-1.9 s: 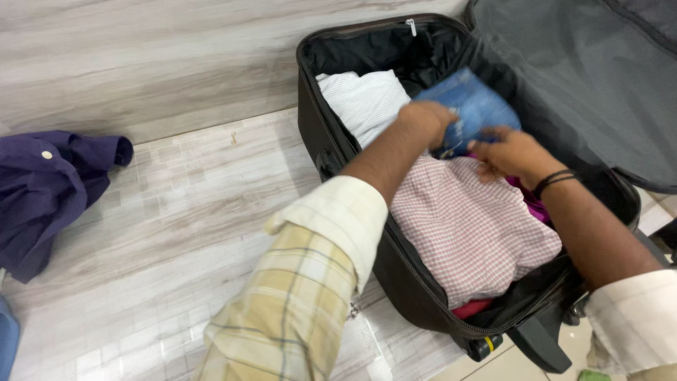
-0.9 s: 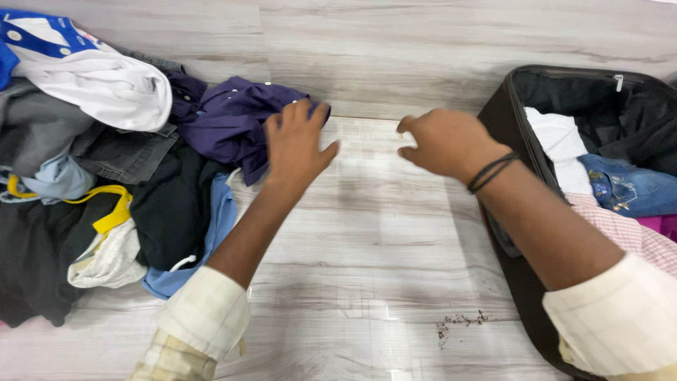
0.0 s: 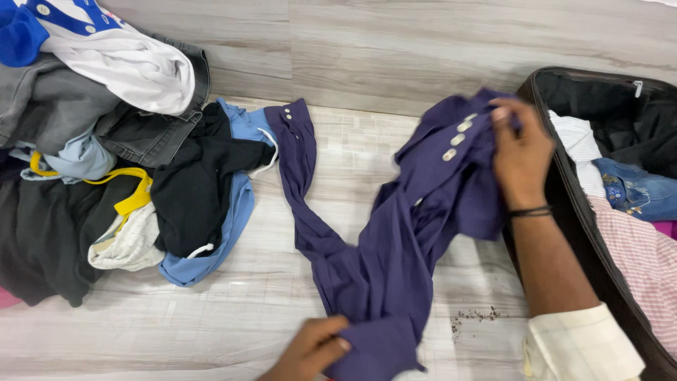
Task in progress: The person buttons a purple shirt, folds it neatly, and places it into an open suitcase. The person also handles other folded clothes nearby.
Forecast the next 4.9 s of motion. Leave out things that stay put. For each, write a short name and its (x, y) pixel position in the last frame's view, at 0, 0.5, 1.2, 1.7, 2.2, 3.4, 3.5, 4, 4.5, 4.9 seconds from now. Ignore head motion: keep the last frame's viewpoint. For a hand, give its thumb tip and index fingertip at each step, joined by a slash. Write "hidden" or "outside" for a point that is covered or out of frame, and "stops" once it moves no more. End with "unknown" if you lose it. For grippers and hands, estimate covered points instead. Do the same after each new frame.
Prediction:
purple button-up shirt: (407, 228) (322, 240) (391, 269) (387, 282) (348, 264) (372, 307) (372, 307) (366, 274) (369, 266) (368, 255)
left hand: (342, 344)/(347, 333) (204, 264)/(169, 239) (342, 252)/(354, 226) (347, 311)/(353, 285) (280, 212)/(272, 178) (243, 343)/(247, 329) (246, 279)/(244, 267) (283, 143)/(276, 127) (346, 182)/(351, 164) (356, 174)/(344, 136)
right hand: (497, 110)/(498, 103) (437, 181)/(442, 169) (447, 292)/(463, 286) (434, 214)/(454, 188) (463, 180)/(458, 157) outside (507, 350)/(504, 326) (452, 163)/(461, 154) (384, 188)/(397, 164) (382, 190)/(376, 170)

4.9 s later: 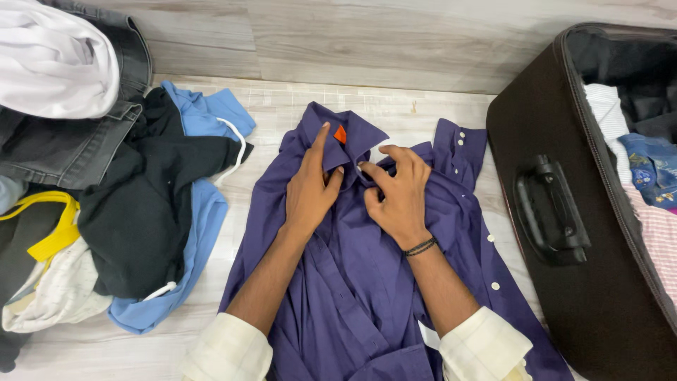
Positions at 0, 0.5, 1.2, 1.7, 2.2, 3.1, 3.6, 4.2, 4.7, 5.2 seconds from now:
left hand: (340, 168)/(322, 122) (327, 159)/(328, 140) (333, 171)/(339, 155) (335, 167)/(333, 159) (342, 178)/(343, 168) (348, 184)/(349, 175) (347, 181)/(349, 175) (346, 181)/(347, 177) (342, 186)/(349, 174) (353, 189)/(353, 173)
right hand: (373, 188)/(364, 165) (367, 180)/(362, 162) (350, 195)/(349, 186) (358, 193)/(346, 184) (359, 185)/(360, 180) (362, 186)/(362, 181) (359, 188)/(362, 185) (360, 188)/(364, 182) (359, 190)/(362, 185) (363, 183)/(364, 178)

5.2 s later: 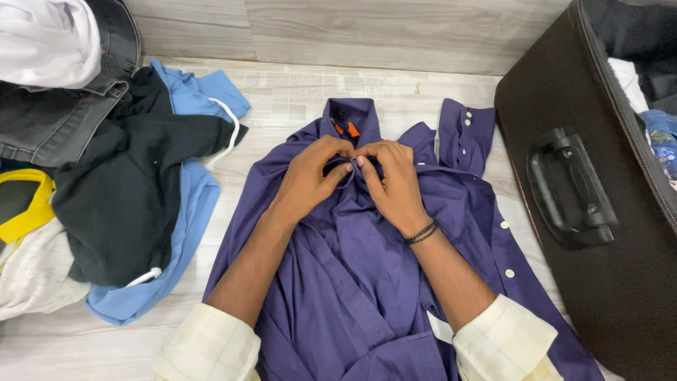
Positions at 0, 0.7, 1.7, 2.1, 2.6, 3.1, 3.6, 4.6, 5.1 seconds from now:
left hand: (350, 168)/(349, 150) (347, 170)/(344, 159) (344, 165)/(342, 159) (346, 165)/(345, 157) (348, 164)/(345, 153) (351, 160)/(345, 151) (360, 183)/(361, 124) (362, 184)/(363, 128) (355, 178)/(339, 108)
right hand: (360, 160)/(361, 155) (362, 162)/(363, 159) (355, 169)/(357, 164) (356, 168)/(368, 152) (354, 168)/(370, 149) (358, 170)/(371, 150) (365, 165)/(373, 150) (372, 170)/(375, 148) (370, 174)/(376, 149)

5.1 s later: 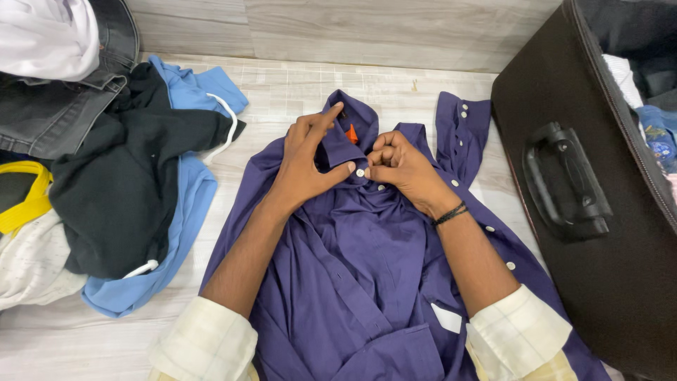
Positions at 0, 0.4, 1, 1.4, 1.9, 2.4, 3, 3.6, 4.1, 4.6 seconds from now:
left hand: (354, 176)/(338, 107) (357, 176)/(340, 105) (354, 188)/(352, 119) (356, 172)/(343, 170) (351, 167)/(339, 167) (298, 137)/(304, 128) (321, 125)/(305, 98) (353, 120)/(347, 114) (337, 111)/(341, 133) (324, 105)/(329, 117)
right hand: (369, 173)/(374, 149) (370, 168)/(375, 149) (365, 181)/(369, 156) (366, 163)/(384, 145) (357, 170)/(373, 149) (357, 162)/(376, 136) (382, 134)/(389, 118) (414, 110)/(404, 108) (418, 104)/(411, 104) (425, 99)/(416, 103)

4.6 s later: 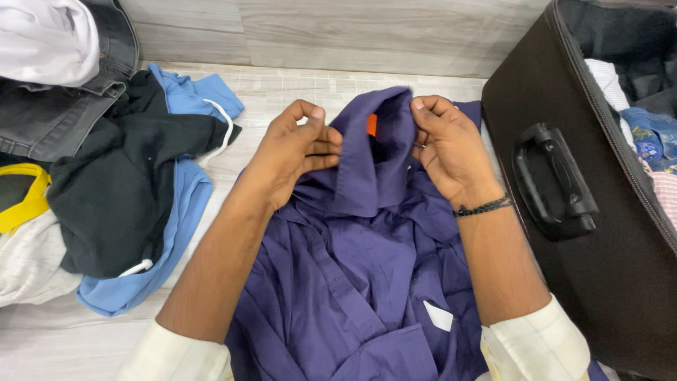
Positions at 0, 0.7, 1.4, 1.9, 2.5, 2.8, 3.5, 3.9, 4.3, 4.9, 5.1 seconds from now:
purple button-up shirt: (362, 256) (361, 258) (362, 256) (363, 256) (365, 263) (361, 246) (374, 250) (376, 242) (363, 244) (361, 224) (359, 222)
left hand: (321, 108)/(327, 120) (340, 127)/(349, 119) (350, 119)/(353, 134) (324, 107)/(338, 114) (321, 168)/(347, 135) (295, 87)/(295, 56) (326, 139)/(325, 116) (371, 129)/(371, 109) (353, 163)/(343, 152) (344, 152)/(338, 146) (343, 148)/(340, 143)
right hand: (418, 102)/(410, 106) (433, 89)/(415, 101) (434, 88)/(428, 92) (445, 84)/(427, 103) (423, 155)/(416, 127) (440, 116)/(466, 54) (447, 222)/(459, 172) (409, 338)/(394, 296) (371, 169)/(367, 154) (369, 158)/(367, 151) (362, 152)/(360, 145)

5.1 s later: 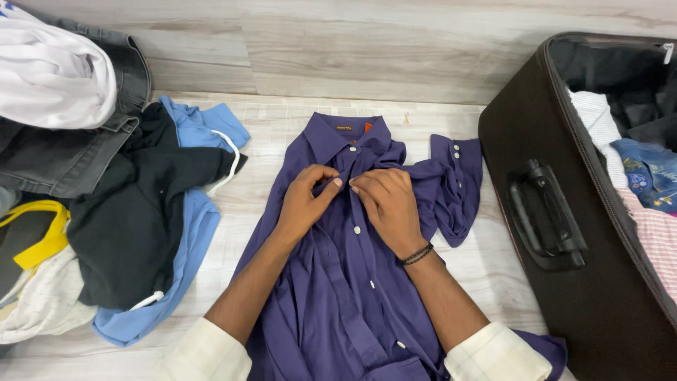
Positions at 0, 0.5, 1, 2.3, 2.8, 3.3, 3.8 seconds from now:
purple button-up shirt: (351, 265) (353, 273) (353, 278) (352, 275) (348, 270) (354, 268) (339, 273)
left hand: (339, 182)/(337, 176) (340, 182)/(340, 178) (344, 190)/(345, 184) (342, 196)/(343, 189) (341, 195)/(344, 170) (340, 190)/(339, 170) (291, 207)/(284, 204)
right hand: (357, 189)/(354, 183) (352, 190)/(354, 184) (351, 192)/(352, 177) (352, 199)/(352, 193) (354, 191)/(356, 184) (366, 170)/(365, 164) (358, 188)/(357, 175)

